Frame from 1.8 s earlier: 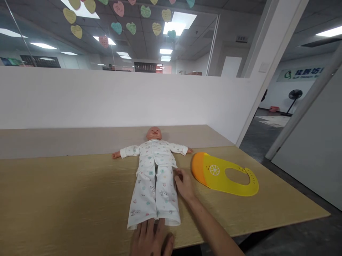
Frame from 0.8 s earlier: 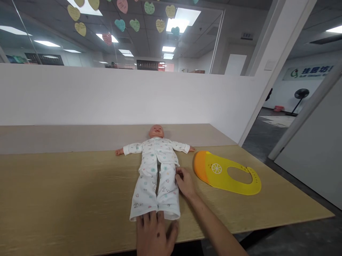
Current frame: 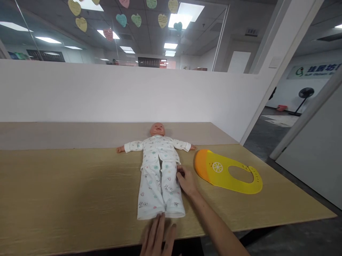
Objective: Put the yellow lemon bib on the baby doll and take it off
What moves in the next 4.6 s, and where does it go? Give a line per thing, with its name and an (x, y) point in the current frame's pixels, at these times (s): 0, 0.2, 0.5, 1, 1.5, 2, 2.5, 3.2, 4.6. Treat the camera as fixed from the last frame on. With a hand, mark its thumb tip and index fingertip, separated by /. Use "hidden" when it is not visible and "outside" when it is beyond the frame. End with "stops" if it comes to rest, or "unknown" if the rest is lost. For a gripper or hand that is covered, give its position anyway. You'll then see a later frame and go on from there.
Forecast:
right hand: (179, 174)/(175, 171) (181, 172)/(178, 169) (178, 165)/(180, 161) (176, 163)/(176, 161) (177, 165)/(178, 163) (174, 165)/(178, 163) (174, 166)/(177, 163) (175, 167)/(177, 164) (276, 197)/(276, 192)

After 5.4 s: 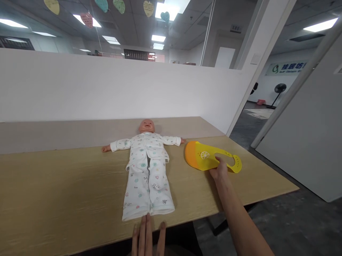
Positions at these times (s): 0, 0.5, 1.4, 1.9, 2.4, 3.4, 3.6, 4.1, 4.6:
yellow lemon bib with orange pocket: (210, 156) (198, 165) (149, 144) (148, 141) (148, 143) (150, 144) stops
right hand: (215, 159)/(215, 155) (213, 153)/(205, 145) (170, 107)/(160, 115) (155, 120)/(155, 122) unknown

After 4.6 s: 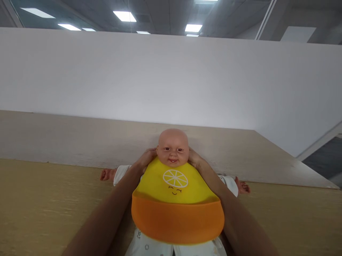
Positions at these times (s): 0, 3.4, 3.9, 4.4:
left hand: (165, 155)/(168, 151) (160, 150)/(158, 150) (158, 148)/(159, 149) (159, 148)/(159, 153)

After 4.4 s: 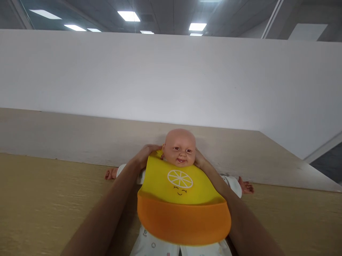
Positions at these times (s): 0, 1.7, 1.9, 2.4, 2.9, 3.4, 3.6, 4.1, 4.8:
yellow lemon bib with orange pocket: (181, 188) (179, 188) (179, 188) (176, 186) (176, 184) (175, 181) (174, 180) (174, 178) (173, 176)
baby doll in white pajamas: (180, 246) (179, 247) (179, 246) (177, 243) (176, 238) (175, 231) (174, 226) stops
left hand: (163, 148)/(163, 153) (169, 152)/(170, 147) (167, 149)/(169, 146) (161, 147)/(164, 147) (161, 146)/(160, 154) (161, 150)/(162, 155) (161, 155)/(163, 151) (158, 159)/(157, 156) (157, 206)/(161, 191)

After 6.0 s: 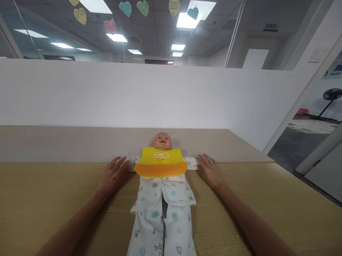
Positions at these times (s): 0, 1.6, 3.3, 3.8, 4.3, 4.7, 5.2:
yellow lemon bib with orange pocket: (161, 159) (161, 159) (161, 159) (161, 159) (160, 160) (160, 163) (161, 170)
baby doll in white pajamas: (162, 188) (162, 188) (162, 188) (162, 188) (162, 188) (161, 187) (162, 197)
left hand: (125, 170)/(129, 165) (127, 219)/(127, 229) unknown
right hand: (199, 167)/(196, 160) (190, 199)/(188, 196) (191, 207)/(188, 197) (201, 184)/(195, 181) (179, 147)/(179, 149) (173, 145)/(171, 146) (176, 146)/(173, 146)

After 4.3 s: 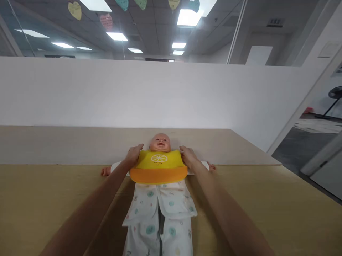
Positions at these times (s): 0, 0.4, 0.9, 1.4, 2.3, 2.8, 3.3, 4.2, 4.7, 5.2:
yellow lemon bib with orange pocket: (159, 163) (159, 165) (159, 173) (160, 221) outside outside outside outside hidden outside
baby doll in white pajamas: (160, 198) (159, 192) (160, 204) outside outside outside outside outside hidden outside
left hand: (142, 145)/(144, 150) (148, 140)/(152, 145) (147, 147)/(151, 148) unknown
right hand: (179, 149)/(179, 150) (173, 146)/(171, 147) (176, 148)/(172, 148) (186, 176)/(181, 172) (192, 227)/(184, 231) unknown

